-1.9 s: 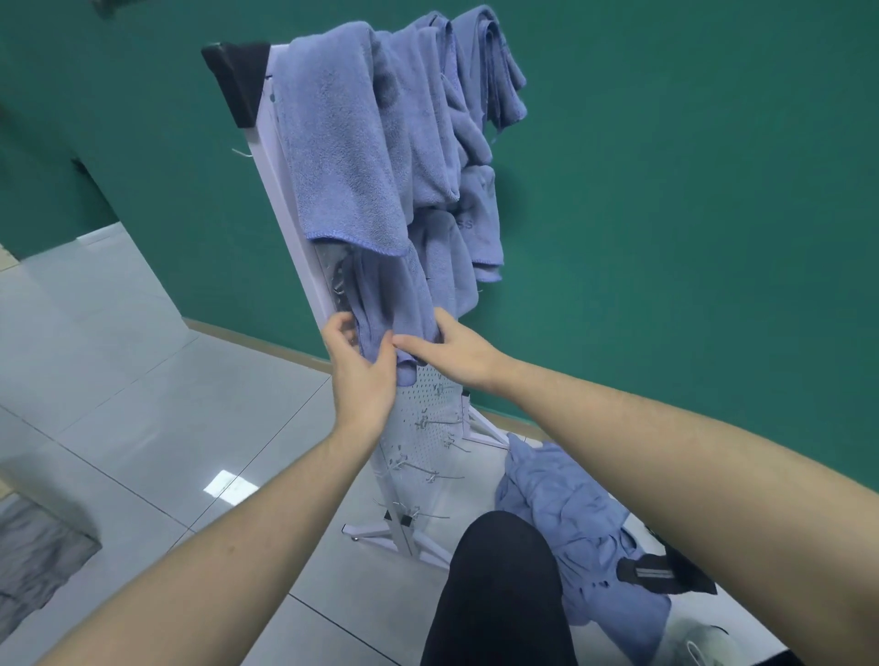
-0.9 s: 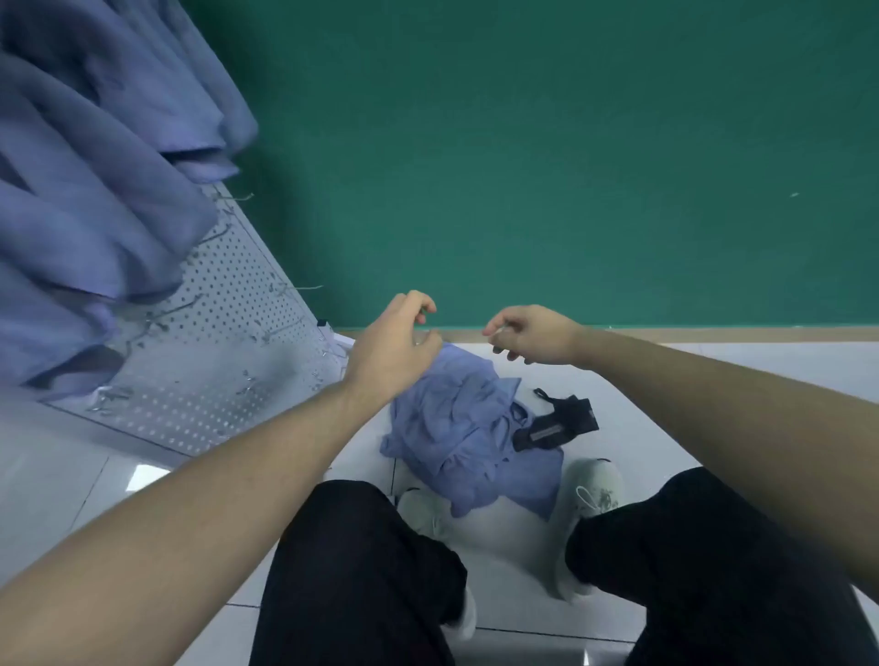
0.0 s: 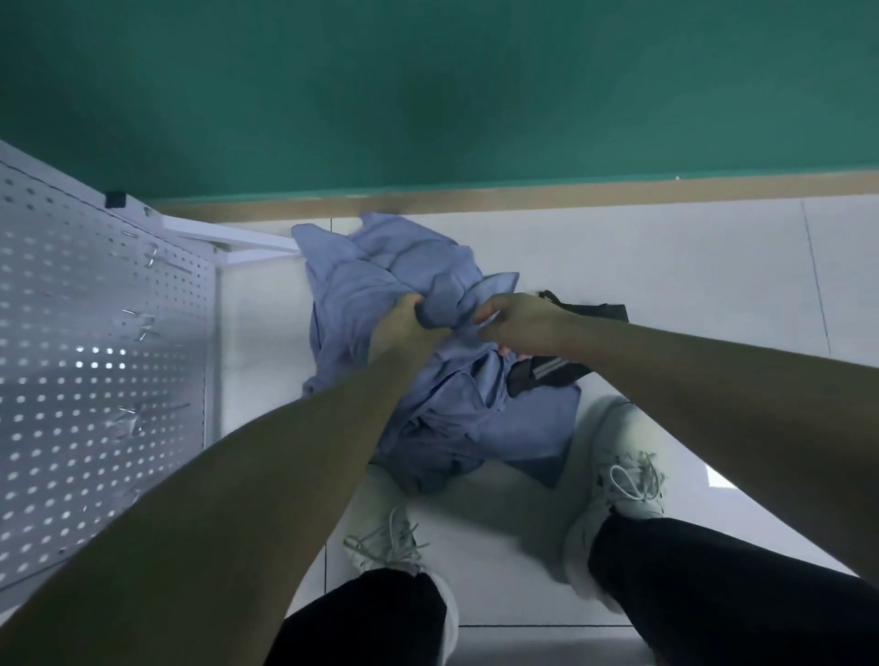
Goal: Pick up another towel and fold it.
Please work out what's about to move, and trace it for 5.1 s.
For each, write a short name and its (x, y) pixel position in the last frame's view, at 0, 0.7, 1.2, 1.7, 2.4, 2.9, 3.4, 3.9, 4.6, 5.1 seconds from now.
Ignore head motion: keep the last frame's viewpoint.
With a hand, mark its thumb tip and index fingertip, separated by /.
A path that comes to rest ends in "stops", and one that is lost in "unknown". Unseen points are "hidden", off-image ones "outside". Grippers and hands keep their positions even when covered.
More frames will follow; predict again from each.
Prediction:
blue towel with yoga logo: (450, 302) (397, 296) (290, 449) (391, 619) (384, 551) (362, 544) (424, 423) (410, 492) (435, 486) (432, 524)
left hand: (443, 324)/(427, 310) (355, 234)/(378, 240) (101, 214)/(107, 234) (124, 400)/(101, 376) unknown
right hand: (477, 330)/(472, 325) (481, 296)/(482, 247) (331, 410)/(378, 404) (472, 268)/(491, 333) (599, 355)/(836, 366) (760, 263)/(801, 300) (804, 173)/(735, 204) (654, 127)/(670, 169) (611, 234)/(661, 166) (433, 315)/(501, 195)

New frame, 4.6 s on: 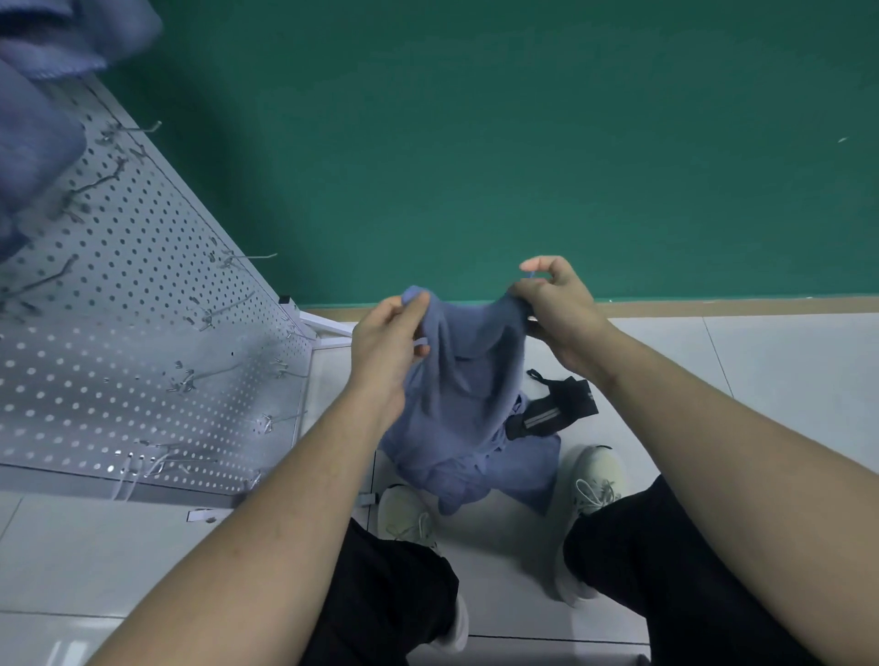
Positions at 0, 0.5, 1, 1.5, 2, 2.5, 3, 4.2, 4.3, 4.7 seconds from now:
blue towel with yoga logo: (460, 371) (459, 378) (451, 379) (459, 376) (449, 366) (476, 339) (713, 184) hidden hidden hidden
left hand: (424, 302)/(426, 311) (440, 303)/(455, 306) (437, 302)/(442, 303) (452, 298)/(462, 297) (407, 284)/(420, 306) (422, 195)/(425, 226) unknown
right hand: (513, 292)/(521, 274) (461, 309)/(479, 277) (452, 303)/(457, 297) (452, 304)/(461, 300) (478, 343)/(497, 342) (582, 280)/(605, 273) unknown

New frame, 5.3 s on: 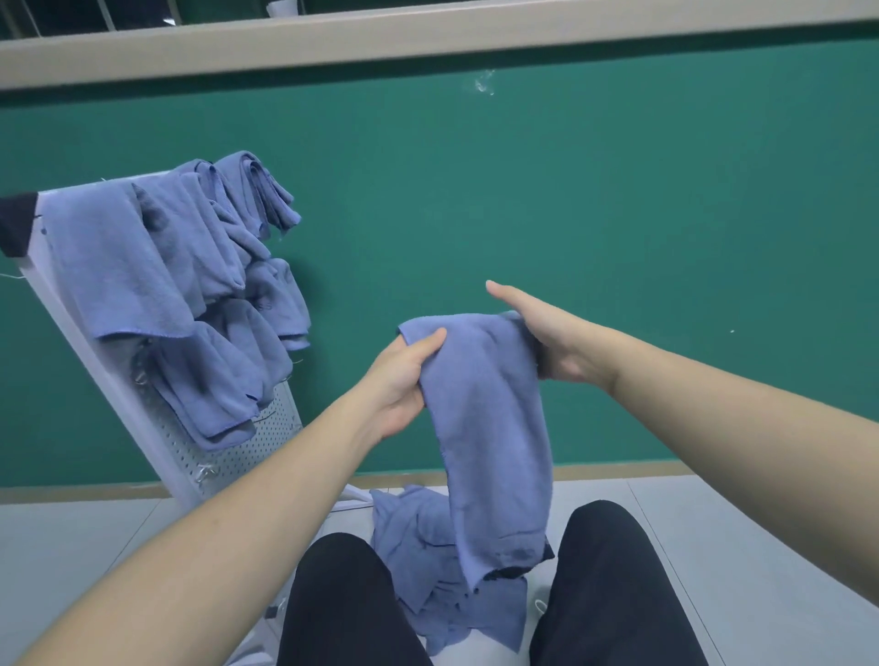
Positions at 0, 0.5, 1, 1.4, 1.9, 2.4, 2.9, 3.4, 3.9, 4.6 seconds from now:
blue towel with yoga logo: (492, 439) (455, 435) (464, 448) (451, 447) (477, 424) (457, 415) (462, 431) (470, 445) (459, 420) (459, 439)
left hand: (448, 331)/(456, 325) (428, 336)/(442, 353) (428, 353)/(435, 346) (419, 356)/(423, 354) (433, 355)/(432, 350) (411, 323)/(407, 331) (426, 370)/(429, 344) (429, 385)/(437, 382) (424, 318)/(421, 336) (426, 340)/(411, 353)
right hand: (482, 293)/(466, 335) (490, 325)/(473, 339) (498, 385)/(482, 357) (497, 369)/(497, 375) (498, 339)/(497, 335) (482, 344)/(477, 323) (491, 354)/(479, 334) (501, 366)/(493, 368) (494, 306)/(477, 324) (477, 346)/(500, 344)

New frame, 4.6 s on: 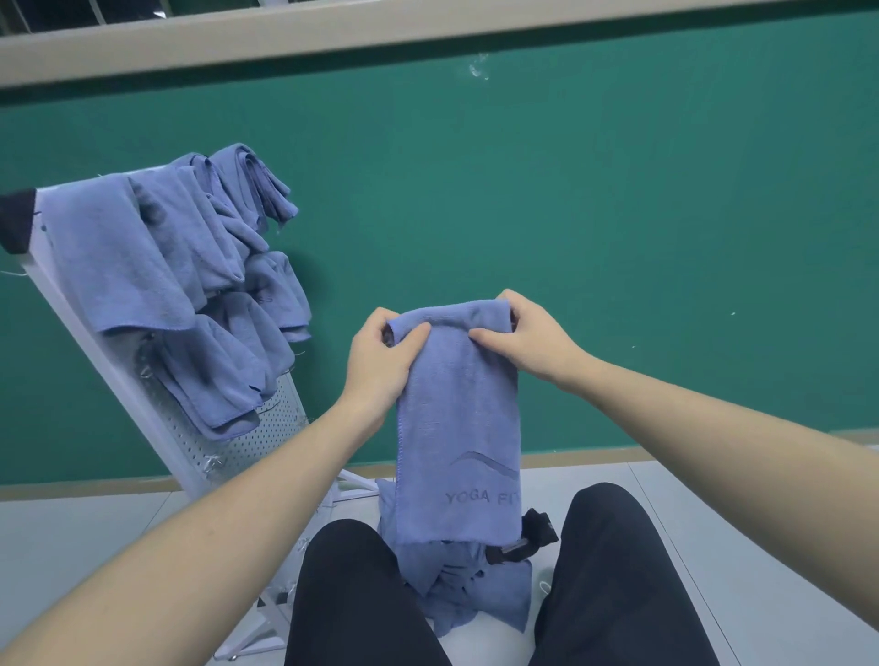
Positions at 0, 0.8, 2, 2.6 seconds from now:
blue towel with yoga logo: (459, 423) (463, 412) (447, 405) (408, 404)
left hand: (424, 327)/(409, 340) (450, 328)/(458, 325) (392, 318)/(404, 323) (405, 391)/(409, 391)
right hand: (474, 332)/(497, 329) (459, 318)/(464, 317) (435, 389)/(439, 372) (408, 374)/(405, 381)

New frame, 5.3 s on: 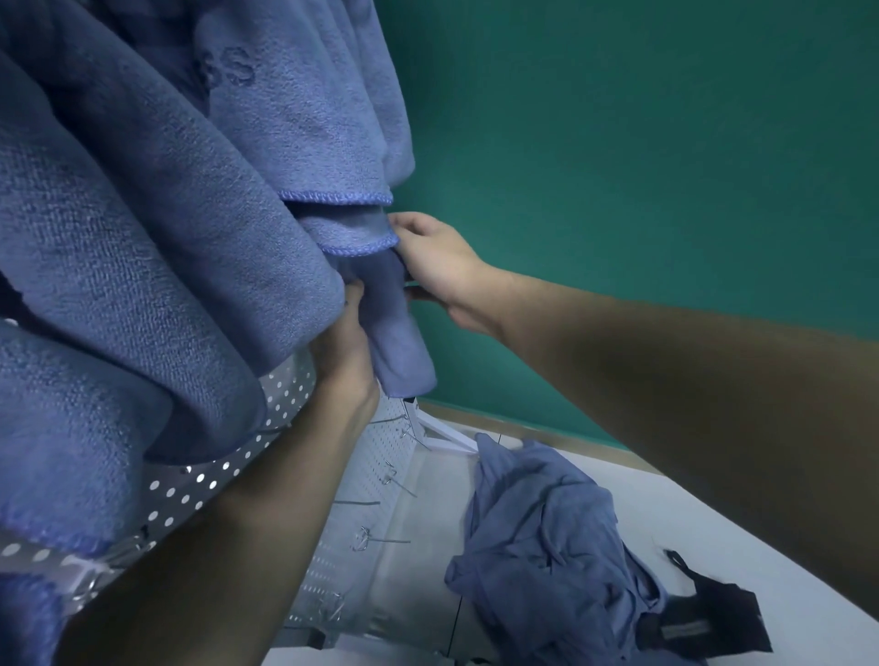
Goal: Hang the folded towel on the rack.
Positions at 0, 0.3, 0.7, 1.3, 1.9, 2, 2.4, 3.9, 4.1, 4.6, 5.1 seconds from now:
blue towel with yoga logo: (391, 323) (397, 323) (395, 299) (400, 321) (393, 306) (395, 303) (389, 314) stops
blue microfiber towel: hidden hidden hidden hidden hidden hidden hidden (566, 593) (570, 581) (634, 570) outside
left hand: (354, 266)/(357, 266) (351, 282)/(368, 263) (342, 286)/(394, 322) (351, 286)/(355, 275) (400, 325)/(358, 293) (402, 329)/(362, 298) (426, 391)/(401, 328) (543, 574)/(542, 577) (569, 535)/(574, 538) (642, 500)/(649, 489) (735, 652)/(754, 605)
right hand: (382, 232)/(372, 230) (385, 226)/(385, 209) (380, 192)/(376, 177) (357, 221)/(382, 258) (353, 295)/(391, 291) (357, 293)/(395, 290) (453, 333)/(486, 326) (590, 586)/(582, 565) (598, 577)/(586, 543) (661, 509)/(659, 512) (760, 533)/(776, 539)

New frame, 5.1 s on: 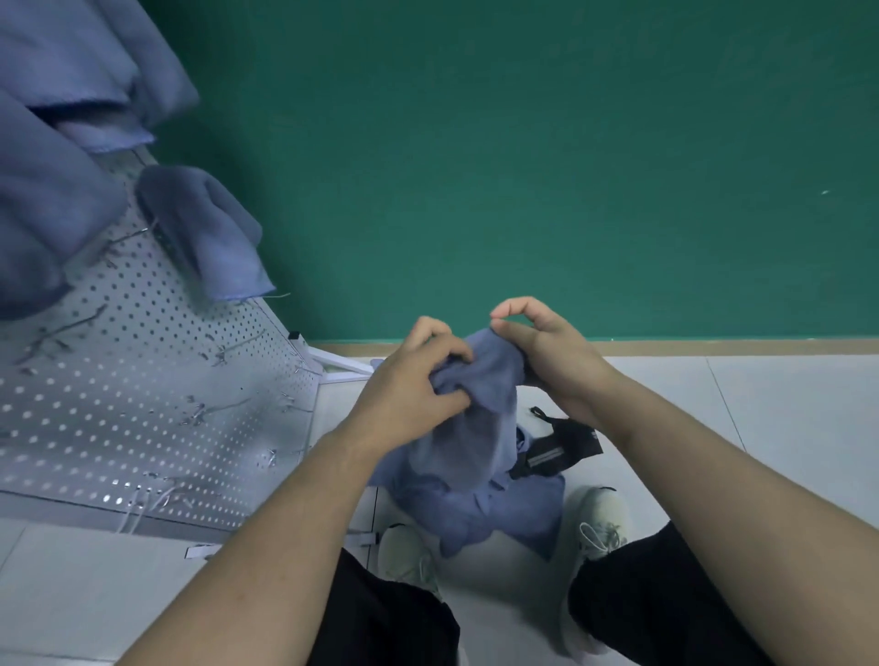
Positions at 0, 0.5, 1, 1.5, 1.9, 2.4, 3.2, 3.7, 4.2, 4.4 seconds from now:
blue microfiber towel: (470, 412) (443, 448) (447, 419) (464, 406) (459, 409) (467, 412) (470, 409) (482, 404) (453, 412) (455, 412)
left hand: (469, 392)/(477, 360) (432, 352)/(447, 359) (424, 383)/(435, 387) (395, 365)/(398, 383) (417, 384)/(412, 375) (381, 360)/(383, 377) (370, 361)/(385, 372) (373, 377)/(381, 385) (375, 347)/(380, 349) (412, 357)/(418, 339)
right hand: (492, 324)/(493, 320) (438, 388)/(437, 359) (463, 314)/(464, 327) (476, 302)/(472, 323) (495, 297)/(490, 316) (516, 313)/(507, 326) (535, 307)/(524, 321) (550, 309)/(542, 322) (499, 315)/(512, 318) (471, 321)/(480, 327)

